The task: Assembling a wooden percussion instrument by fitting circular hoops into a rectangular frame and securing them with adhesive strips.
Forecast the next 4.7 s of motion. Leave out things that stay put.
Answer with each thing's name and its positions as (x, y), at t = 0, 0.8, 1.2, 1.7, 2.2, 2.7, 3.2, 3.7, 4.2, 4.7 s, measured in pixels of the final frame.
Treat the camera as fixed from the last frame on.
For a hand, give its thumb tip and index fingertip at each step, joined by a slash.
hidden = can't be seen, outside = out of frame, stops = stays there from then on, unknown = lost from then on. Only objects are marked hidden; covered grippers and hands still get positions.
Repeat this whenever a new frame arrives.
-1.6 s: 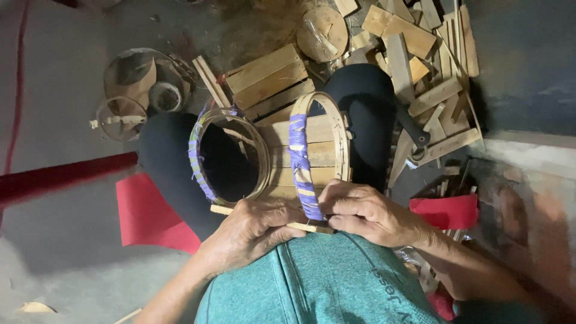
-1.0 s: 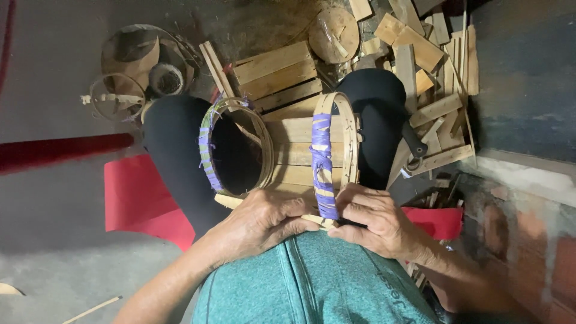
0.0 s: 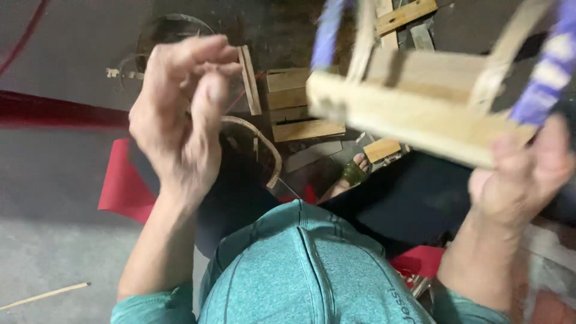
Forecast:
wooden slat frame with two purple-taped hoops: (432, 76) (422, 81) (399, 85) (412, 82) (360, 125) (361, 112) (344, 117) (344, 120) (347, 117) (392, 68)
flat greyish wooden slat: (312, 155) (312, 155) (315, 148) (308, 115) (356, 85) (341, 81) (340, 84) (337, 89) (337, 93) (316, 109)
left hand: (226, 83)/(229, 49) (301, 153)/(306, 142) (313, 162)/(314, 157) (315, 150)/(299, 122) (363, 87)/(366, 83) (356, 78)/(364, 77) (355, 79)/(362, 76) (352, 82)/(358, 78) (347, 88)/(347, 83) (325, 103)/(332, 93)
right hand: (499, 145)/(517, 136) (456, 99)/(451, 94) (441, 100)/(435, 99) (471, 93)/(461, 88) (405, 98)/(403, 99) (395, 82)/(398, 90) (388, 96)/(388, 102) (389, 91)/(385, 89) (392, 88)/(390, 85) (390, 111)/(398, 119)

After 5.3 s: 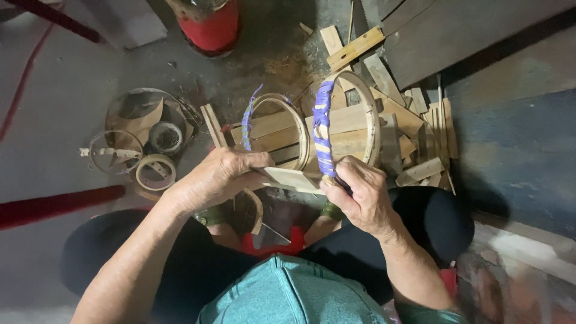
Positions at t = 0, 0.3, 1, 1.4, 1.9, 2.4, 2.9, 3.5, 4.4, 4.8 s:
wooden slat frame with two purple-taped hoops: (306, 135) (298, 142) (296, 148) (294, 151) (288, 176) (316, 146) (319, 139) (309, 142) (289, 127) (288, 106)
flat greyish wooden slat: (281, 178) (278, 180) (287, 167) (285, 167) (277, 163) (231, 115) (263, 184) (255, 192) stops
left hand: (268, 181)/(283, 169) (267, 180)/(290, 161) (279, 179)/(288, 170) (279, 182)/(286, 171) (281, 175)/(285, 166) (234, 115)/(235, 113) (257, 153)/(257, 150) (217, 148)/(250, 137) (239, 156)/(236, 136) (235, 150)/(232, 126)
right hand: (320, 183)/(331, 182) (316, 185)/(326, 184) (321, 181)/(330, 184) (324, 179)/(334, 181) (319, 176)/(327, 177) (341, 146)/(345, 156) (351, 143)/(355, 153) (372, 145)/(369, 134) (347, 143)/(343, 133) (334, 163)/(341, 152)

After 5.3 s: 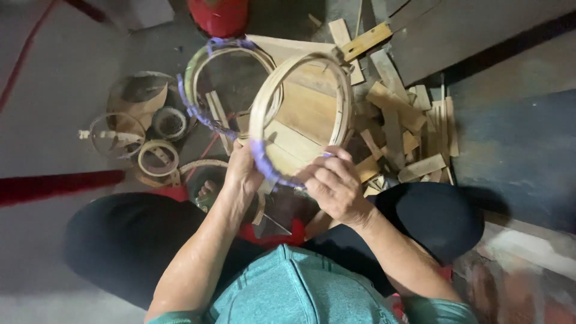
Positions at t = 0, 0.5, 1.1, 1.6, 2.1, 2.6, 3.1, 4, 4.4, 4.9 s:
wooden slat frame with two purple-taped hoops: (279, 112) (259, 118) (260, 120) (281, 108) (276, 131) (264, 157) (190, 139) (268, 161) (268, 151) (268, 149)
flat greyish wooden slat: (267, 185) (267, 185) (267, 185) (267, 185) (267, 185) (267, 185) (267, 185) (324, 144) (283, 152) (285, 143)
left hand: (266, 130)/(252, 126) (251, 124)/(228, 107) (248, 121)/(223, 101) (250, 129)/(244, 139) (291, 166)/(281, 138) (297, 167)/(299, 127) (198, 137)/(184, 107) (266, 134)/(254, 127) (280, 127)/(267, 119) (289, 126)/(277, 117)
right hand: (299, 178)/(302, 177) (294, 198)/(306, 198) (295, 194)/(297, 194) (312, 156)/(320, 152) (309, 147)/(318, 138) (290, 159)/(297, 148) (314, 142)/(316, 135) (325, 163)/(323, 172) (296, 169)/(295, 173) (303, 160)/(304, 161)

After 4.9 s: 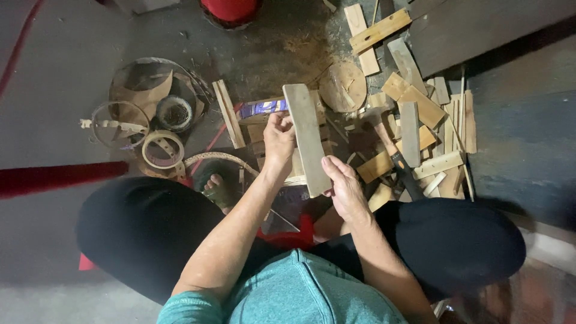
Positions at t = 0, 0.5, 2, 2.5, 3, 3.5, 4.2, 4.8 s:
wooden slat frame with two purple-taped hoops: (281, 144) (290, 145) (290, 141) (292, 144) (288, 140) (281, 146) (305, 166) (298, 163)
flat greyish wooden slat: (307, 140) (377, 119) (320, 128) (321, 129) (315, 127) (299, 128) (299, 179) (302, 186)
left hand: (304, 119)/(291, 110) (310, 119)/(297, 109) (313, 120)/(299, 109) (311, 118)/(301, 108) (327, 124)/(303, 117) (309, 127)/(296, 116) (330, 155)/(327, 135) (326, 162)/(321, 147)
right hand: (320, 157)/(319, 157) (346, 158)/(355, 139) (323, 171)/(326, 159) (326, 172)/(329, 160) (325, 179)/(329, 164) (314, 173)/(322, 158) (335, 153)/(336, 126) (334, 157)/(338, 133)

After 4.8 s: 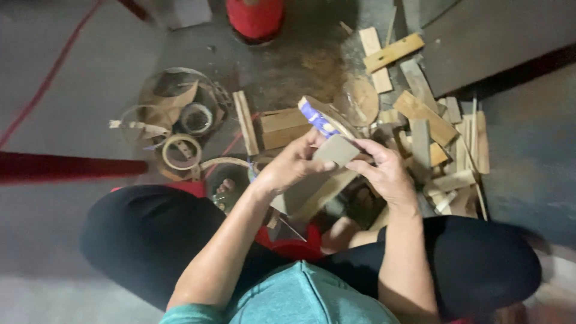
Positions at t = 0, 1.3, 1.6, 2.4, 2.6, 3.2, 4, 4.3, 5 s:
wooden slat frame with two purple-taped hoops: (311, 167) (310, 157) (312, 157) (310, 156) (300, 151) (314, 110) (295, 124) (307, 140) (293, 130)
flat greyish wooden slat: (317, 169) (315, 157) (317, 158) (310, 161) (302, 159) (307, 134) (294, 170) (297, 184) (291, 176)
left hand: (337, 165)/(334, 151) (331, 145)/(329, 144) (333, 146)/(330, 145) (335, 164)/(325, 157) (324, 162)/(317, 154) (314, 146)/(319, 138) (315, 170)/(320, 166) (321, 189)/(324, 186) (311, 179)/(318, 174)
right hand: (345, 164)/(350, 141) (337, 147)/(337, 132) (341, 144)/(343, 135) (343, 137)/(340, 135) (339, 135)/(332, 133) (331, 141)/(336, 118) (338, 162)/(335, 148) (344, 183)/(339, 168) (319, 173)/(319, 169)

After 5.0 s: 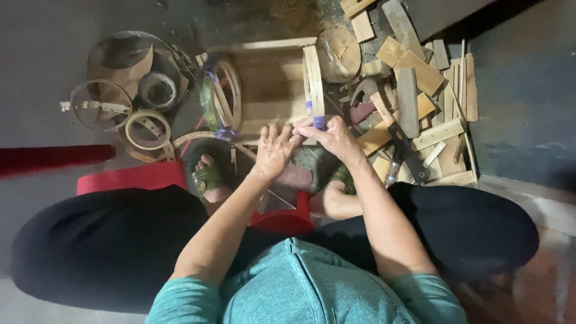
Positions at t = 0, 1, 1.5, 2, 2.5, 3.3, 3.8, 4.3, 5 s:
wooden slat frame with two purple-taped hoops: (265, 90) (282, 82) (278, 84) (280, 93) stops
left hand: (292, 144)/(299, 137) (293, 140)/(294, 136) (290, 143)/(294, 132) (288, 138)/(290, 129) (288, 137)/(291, 125) (254, 140)/(230, 134) (242, 111)/(238, 97) (241, 111)/(235, 105) (240, 112)/(233, 105)
right hand: (298, 135)/(298, 131) (311, 126)/(308, 126) (311, 133)/(305, 130) (306, 141)/(300, 137) stops

